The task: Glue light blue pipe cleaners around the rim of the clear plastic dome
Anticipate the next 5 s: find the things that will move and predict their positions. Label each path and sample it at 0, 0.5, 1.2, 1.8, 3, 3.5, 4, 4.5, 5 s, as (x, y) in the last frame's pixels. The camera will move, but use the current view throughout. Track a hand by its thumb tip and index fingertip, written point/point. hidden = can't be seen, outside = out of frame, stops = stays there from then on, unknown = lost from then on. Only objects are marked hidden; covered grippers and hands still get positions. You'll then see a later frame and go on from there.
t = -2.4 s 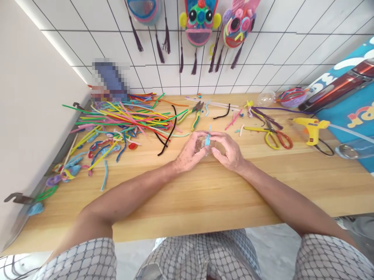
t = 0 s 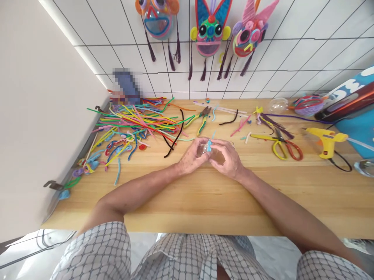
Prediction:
light blue pipe cleaner: (210, 145) (210, 144) (209, 146) (209, 144) (216, 134) (214, 134) (216, 134) stops
yellow hot glue gun: (328, 140) (328, 140) (328, 140) (328, 140) (328, 140) (328, 139) (287, 141) (256, 143) (255, 146)
right hand: (209, 157)/(209, 146) (208, 158)/(209, 144) (209, 157)/(208, 144) (210, 156)/(208, 143) (237, 139)/(241, 131) (319, 138)/(341, 148) unknown

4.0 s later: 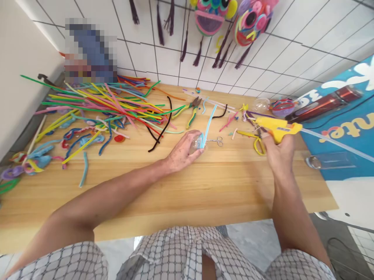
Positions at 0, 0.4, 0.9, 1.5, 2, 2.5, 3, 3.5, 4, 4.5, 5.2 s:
light blue pipe cleaner: (207, 128) (208, 128) (210, 127) (209, 127) (211, 127) (211, 127) (211, 126) (217, 128) (215, 127) stops
yellow hot glue gun: (266, 139) (240, 139) (239, 141) (240, 141) (242, 141) (241, 141) stops
left hand: (201, 151)/(202, 134) (202, 150)/(203, 134) (202, 150)/(204, 135) (202, 151)/(204, 135) (203, 151)/(204, 136) (203, 151)/(204, 136) (203, 151)/(206, 135) (203, 151)/(210, 138) stops

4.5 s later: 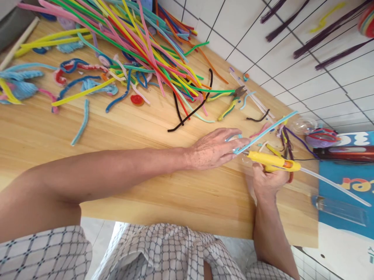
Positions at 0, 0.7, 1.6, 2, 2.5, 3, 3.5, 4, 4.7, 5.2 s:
light blue pipe cleaner: (263, 134) (263, 134) (263, 134) (262, 133) (255, 133) (251, 133) (255, 134) (255, 134) (250, 133) (247, 135)
yellow hot glue gun: (273, 161) (274, 161) (276, 162) (276, 161) (306, 158) (320, 177) (317, 178) stops
left hand: (231, 155)/(247, 143) (231, 155)/(247, 143) (231, 155)/(246, 143) (231, 155)/(246, 143) (232, 156)/(246, 138) (232, 155)/(242, 137) (233, 156)/(243, 138) (233, 156)/(244, 140) (235, 158)/(244, 139) (235, 158)/(247, 138)
right hand: (254, 163)/(258, 166) (255, 162)/(257, 162) (256, 162)/(260, 165) (257, 162)/(259, 163) (283, 155)/(282, 160) (306, 173)/(308, 174) (294, 179)/(300, 176) (246, 159)/(251, 149) (238, 160)/(241, 147) (238, 157)/(241, 145)

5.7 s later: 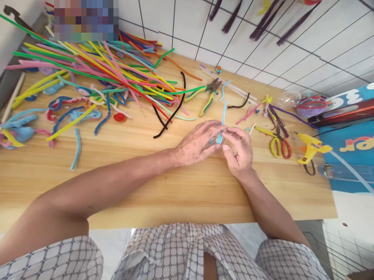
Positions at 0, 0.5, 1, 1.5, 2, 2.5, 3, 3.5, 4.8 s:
light blue pipe cleaner: (223, 124) (222, 129) (220, 131) (219, 132) (219, 130) (222, 131) (222, 130) (220, 134) (220, 138)
left hand: (220, 148)/(227, 129) (220, 149)/(226, 129) (217, 141)/(226, 128) (217, 142)/(224, 128) (217, 146)/(221, 122) (219, 150)/(227, 130) (218, 150)/(225, 127) (217, 150)/(223, 128) (217, 148)/(224, 131)
right hand: (224, 146)/(221, 133) (222, 147)/(221, 131) (216, 148)/(219, 130) (215, 147)/(216, 130) (214, 149)/(217, 133) (215, 151)/(221, 132) (216, 151)/(221, 134) (215, 150)/(224, 131) (218, 147)/(218, 134)

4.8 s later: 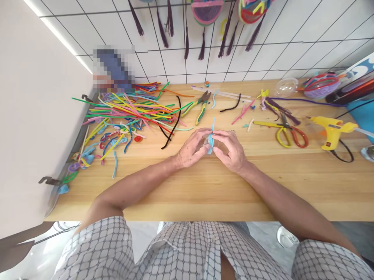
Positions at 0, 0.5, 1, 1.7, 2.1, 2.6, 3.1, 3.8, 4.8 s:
left hand: (209, 147)/(214, 133) (209, 149)/(214, 135) (211, 149)/(213, 136) (209, 151)/(214, 133) (211, 151)/(214, 133) (213, 153)/(218, 135) stops

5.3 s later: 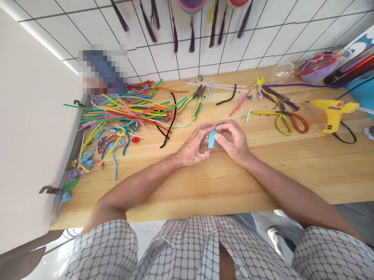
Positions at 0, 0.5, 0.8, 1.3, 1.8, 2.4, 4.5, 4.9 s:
light blue pipe cleaner: (212, 138) (212, 138) (212, 137) (212, 137) (212, 137) (212, 137) (217, 122) (213, 121)
yellow hot glue gun: (333, 112) (333, 112) (333, 112) (333, 112) (333, 112) (333, 112) hidden (270, 118)
left hand: (212, 151)/(216, 128) (213, 152)/(216, 127) (213, 151)/(216, 127) (212, 150)/(217, 128) (212, 149)/(217, 129) (213, 150)/(217, 130) (213, 145)/(214, 127) (212, 143)/(213, 125)

